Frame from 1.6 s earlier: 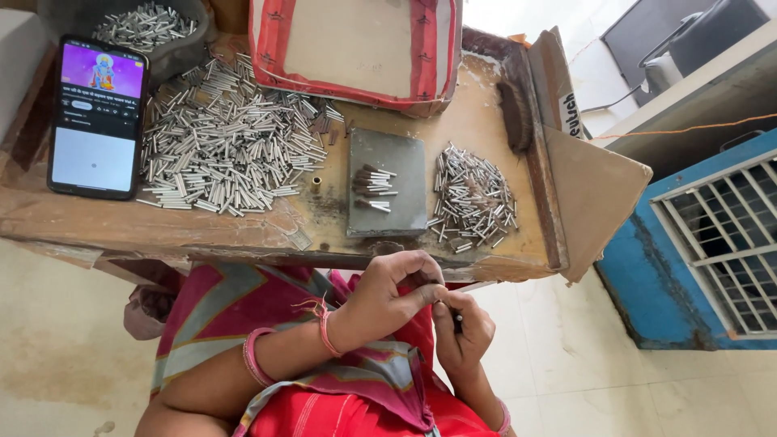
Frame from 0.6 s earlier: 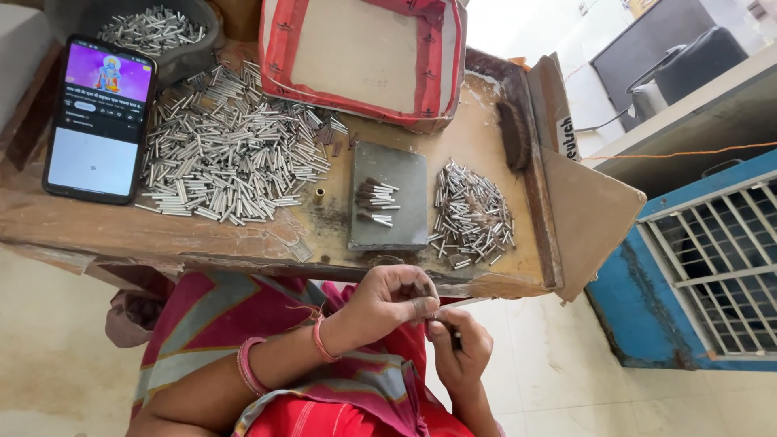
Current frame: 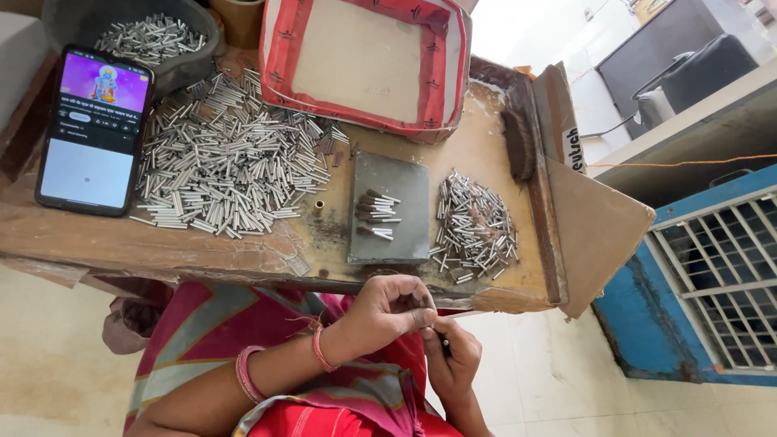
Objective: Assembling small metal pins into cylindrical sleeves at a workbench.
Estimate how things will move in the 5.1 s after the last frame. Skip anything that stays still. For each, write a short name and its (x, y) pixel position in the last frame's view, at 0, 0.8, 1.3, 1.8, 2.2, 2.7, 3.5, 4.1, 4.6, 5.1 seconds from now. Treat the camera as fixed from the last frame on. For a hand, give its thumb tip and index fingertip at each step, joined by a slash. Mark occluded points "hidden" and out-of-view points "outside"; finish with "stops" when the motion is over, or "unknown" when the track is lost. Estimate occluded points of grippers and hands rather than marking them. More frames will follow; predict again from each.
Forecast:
dark bristle bundle: (446, 347) (436, 343) (434, 342) (437, 341) (440, 340) (443, 340) (452, 364) (448, 363) stops
small metal sleeve: hidden hidden hidden hidden hidden hidden (440, 340) hidden hidden (443, 371)
left hand: (432, 316)/(426, 313) (435, 317)/(429, 313) (436, 320)/(429, 313) (436, 330)/(427, 320) (437, 324)/(430, 316) (436, 317)/(433, 311) (438, 334)/(432, 331) (436, 338)/(436, 334) (436, 331)/(435, 324) (432, 356)/(437, 350)
right hand: (426, 327)/(427, 322) (420, 328)/(419, 319) (418, 329)/(417, 318) (414, 327)/(411, 312) (400, 334)/(398, 322) (421, 335)/(422, 330) (429, 343)/(432, 340) (428, 351)/(430, 347) (428, 342)/(427, 343) (424, 364)/(420, 348)

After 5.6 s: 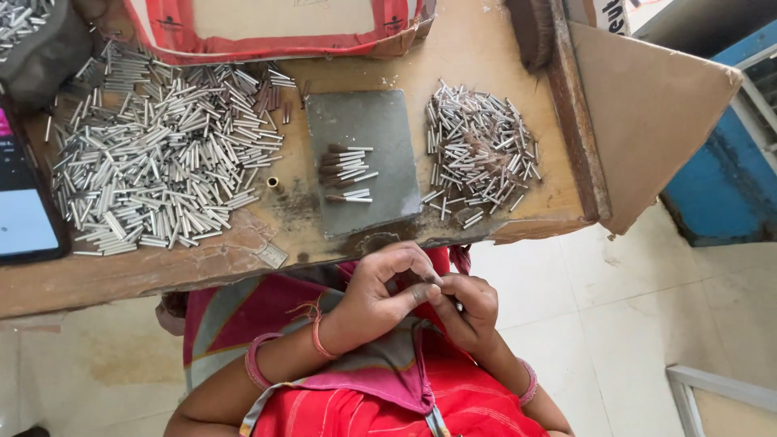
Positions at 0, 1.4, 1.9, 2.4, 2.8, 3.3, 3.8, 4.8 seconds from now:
dark bristle bundle: (456, 303) (462, 213) (476, 213) (466, 212) (463, 204) (520, 198) (502, 222) (475, 255)
small metal sleeve: (437, 283) (357, 176) (353, 176) hidden hidden hidden hidden hidden
small metal sleeve: hidden (448, 195) (446, 191) (444, 186) (450, 183) (468, 230) (438, 206) (457, 236)
left hand: (433, 289)/(428, 283) (354, 186)/(354, 168) (433, 216)/(443, 202) (426, 180)/(442, 167) (437, 174)/(433, 167) (453, 224)/(450, 223) (425, 196)/(420, 194) (445, 239)/(443, 233)
right hand: (430, 292)/(435, 289) (448, 197)/(453, 187) (456, 197)/(459, 182) (446, 194)/(450, 175) (437, 193)/(446, 175) (521, 210)/(514, 169) (456, 217)/(452, 196) (450, 237)/(452, 234)

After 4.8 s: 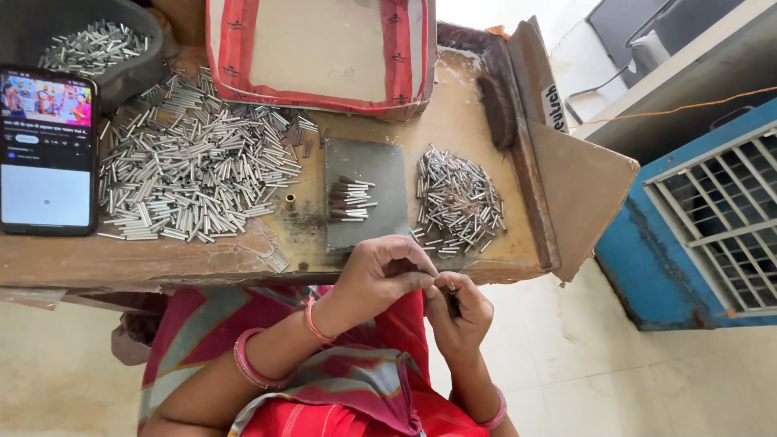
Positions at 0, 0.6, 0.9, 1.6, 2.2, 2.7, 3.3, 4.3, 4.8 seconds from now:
dark bristle bundle: (452, 301) (443, 308) (443, 312) (444, 314) (445, 313) (437, 252) (451, 248) (450, 293) (456, 297)
small metal sleeve: (437, 280) (432, 289) (430, 285) (422, 289) (427, 290) (376, 238) hidden hidden hidden
small metal sleeve: hidden hidden hidden hidden hidden (426, 236) (443, 228) (426, 263) (432, 277)
left hand: (428, 280)/(427, 274) (426, 284)/(428, 278) (425, 285)/(421, 282) (422, 282)/(416, 277) (424, 291)/(419, 281) (376, 244)/(371, 235) (431, 228)/(430, 214) (425, 243)/(424, 239) (428, 263)/(426, 264)
right hand: (431, 284)/(433, 281) (427, 291)/(430, 286) (419, 296)/(428, 289) (426, 295)/(425, 297) (425, 296)/(426, 292) (426, 238)/(432, 234) (434, 233)/(441, 225) (434, 273)/(431, 257) (434, 277)/(442, 276)

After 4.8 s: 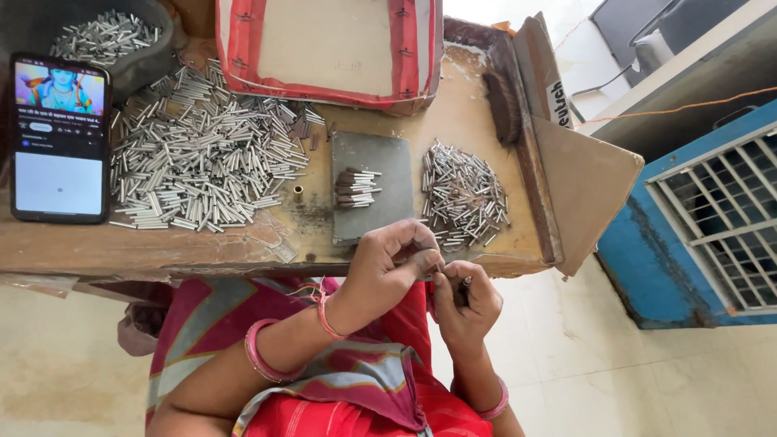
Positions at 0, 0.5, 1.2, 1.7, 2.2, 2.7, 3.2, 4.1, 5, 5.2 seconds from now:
dark bristle bundle: (463, 291) (451, 308) (410, 208) (395, 200) (394, 190) (390, 181) (393, 185) (391, 178) (466, 253) (478, 248)
small metal sleeve: (439, 271) (432, 285) (376, 216) (375, 211) (375, 211) (375, 211) (375, 211) hidden hidden hidden
bunch of bristle-tipped metal sleeves: (357, 188) (357, 188) (357, 188) (367, 173) (366, 175) (365, 176) (367, 181) (373, 200) (358, 205) (358, 205)
left hand: (435, 257)/(433, 258) (438, 272)/(438, 269) (364, 222)/(362, 210) (362, 224)/(362, 203) (366, 220)/(364, 204) (366, 220)/(363, 202) (366, 219)/(363, 202) (370, 220)/(364, 192) (422, 235)/(436, 219) (448, 235)/(456, 215)
right hand: (441, 271)/(449, 270) (428, 290)/(434, 289) (392, 198)/(390, 186) (378, 200)/(382, 186) (376, 189)/(378, 173) (373, 179)/(376, 169) (377, 188)/(375, 172) (381, 180)/(385, 166) (457, 246)/(463, 237) (460, 238)/(467, 228)

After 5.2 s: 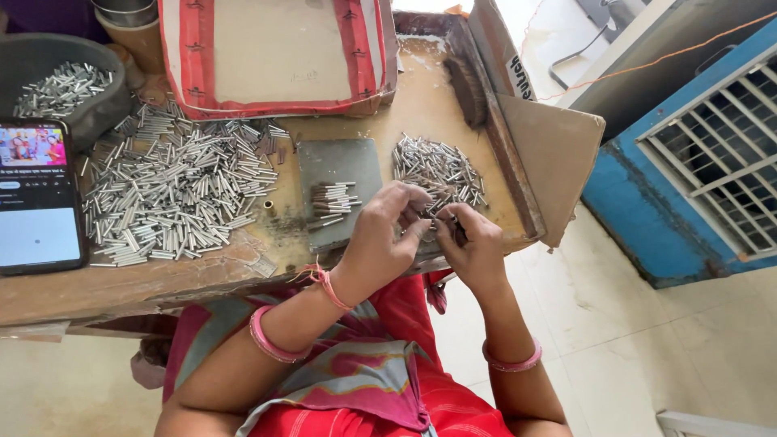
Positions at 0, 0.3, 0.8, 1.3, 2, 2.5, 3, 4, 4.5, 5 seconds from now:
dark bristle bundle: (458, 231) (448, 219) (441, 262) (441, 295) (448, 306) (453, 313) (434, 251) (463, 187) (426, 231) (462, 221)
small metal sleeve: (432, 221) (434, 200) (416, 232) (412, 273) (428, 278) (429, 294) (368, 248) hidden hidden hidden
small metal sleeve: hidden hidden hidden hidden hidden hidden hidden (418, 216) (407, 210) (383, 226)
left hand: (423, 222)/(426, 201) (426, 203)/(426, 202) (403, 217)/(402, 220) (402, 260)/(397, 256) (414, 282)/(412, 277) (416, 292)/(406, 285) (362, 255)/(358, 247) (414, 210)/(410, 213) (400, 197)/(396, 197) (373, 230)/(372, 225)
right hand: (439, 223)/(444, 213) (432, 211)/(436, 200) (427, 243)/(421, 217) (421, 282)/(414, 269) (427, 288)/(432, 288) (429, 296)/(430, 293) (413, 240)/(423, 237) (468, 184)/(458, 166) (403, 216)/(408, 213) (441, 211)/(448, 195)

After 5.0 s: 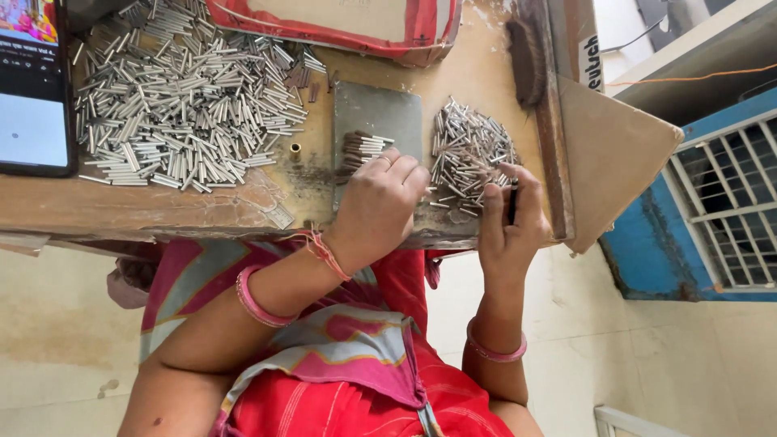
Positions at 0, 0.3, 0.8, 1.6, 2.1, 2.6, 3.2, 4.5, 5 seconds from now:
dark bristle bundle: (510, 203) (462, 237) (458, 258) (466, 272) (459, 279) (460, 276) (457, 230) (457, 259) (466, 268)
small metal sleeve: (438, 205) (441, 205) (441, 228) (441, 249) (446, 249) (443, 251) (378, 157) hidden hidden
small metal sleeve: hidden hidden hidden hidden hidden hidden (439, 210) (438, 221) (451, 244)
left hand: (414, 192)/(417, 187) (432, 188)/(426, 187) (437, 217)/(432, 213) (441, 237)/(437, 237) (440, 249)/(434, 241) (436, 254)/(431, 241) (379, 179)/(395, 165) (431, 220)/(431, 215) (439, 241)/(442, 240)
right hand: (492, 187)/(501, 171) (454, 219)/(451, 204) (441, 236)/(451, 205) (447, 251)/(455, 250) (439, 259)/(443, 257) (443, 257)/(446, 255) (445, 216)/(450, 210) (444, 237)/(450, 202) (445, 251)/(445, 242)

